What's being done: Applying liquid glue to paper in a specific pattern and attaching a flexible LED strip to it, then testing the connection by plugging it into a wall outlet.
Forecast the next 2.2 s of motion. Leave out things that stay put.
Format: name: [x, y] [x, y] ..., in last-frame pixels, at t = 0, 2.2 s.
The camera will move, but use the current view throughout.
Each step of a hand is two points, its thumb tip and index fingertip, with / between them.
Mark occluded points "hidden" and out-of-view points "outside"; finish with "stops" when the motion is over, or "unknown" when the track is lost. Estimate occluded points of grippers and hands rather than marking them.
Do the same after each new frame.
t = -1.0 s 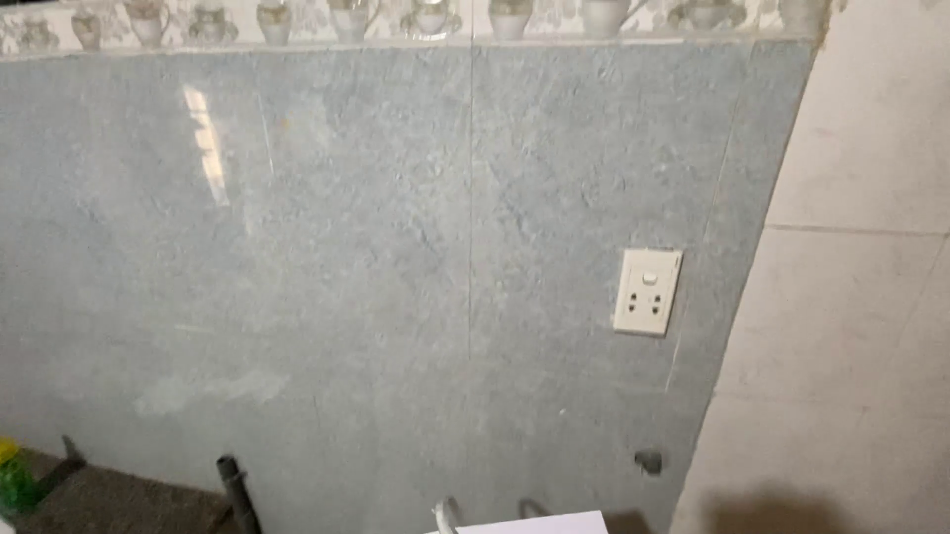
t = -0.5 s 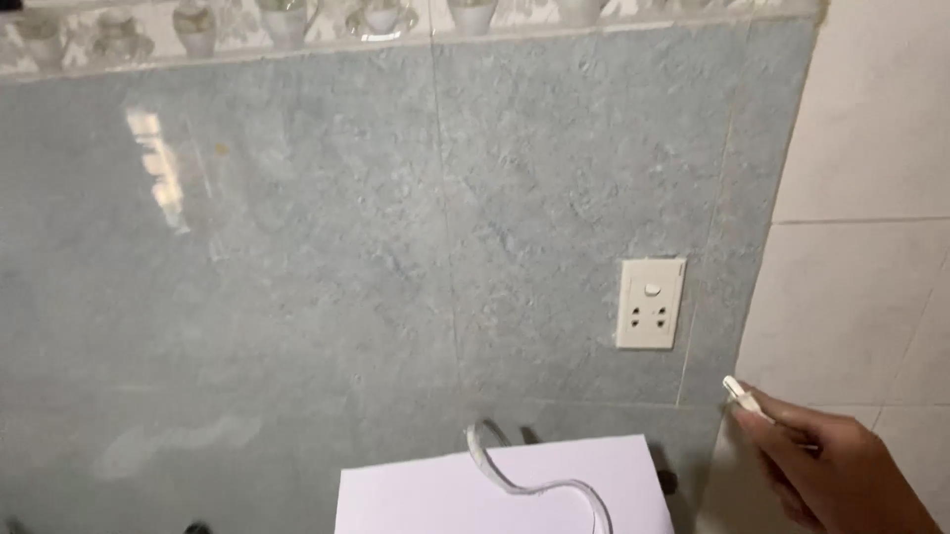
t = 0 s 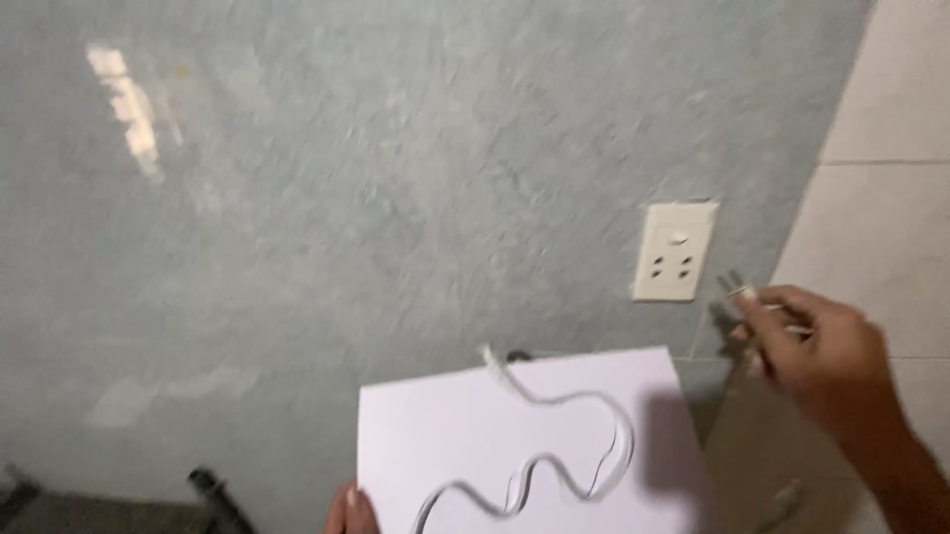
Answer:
left hand: [358, 497]/[362, 485] [320, 505]/[341, 486]
right hand: [748, 320]/[743, 319] [724, 306]/[735, 336]

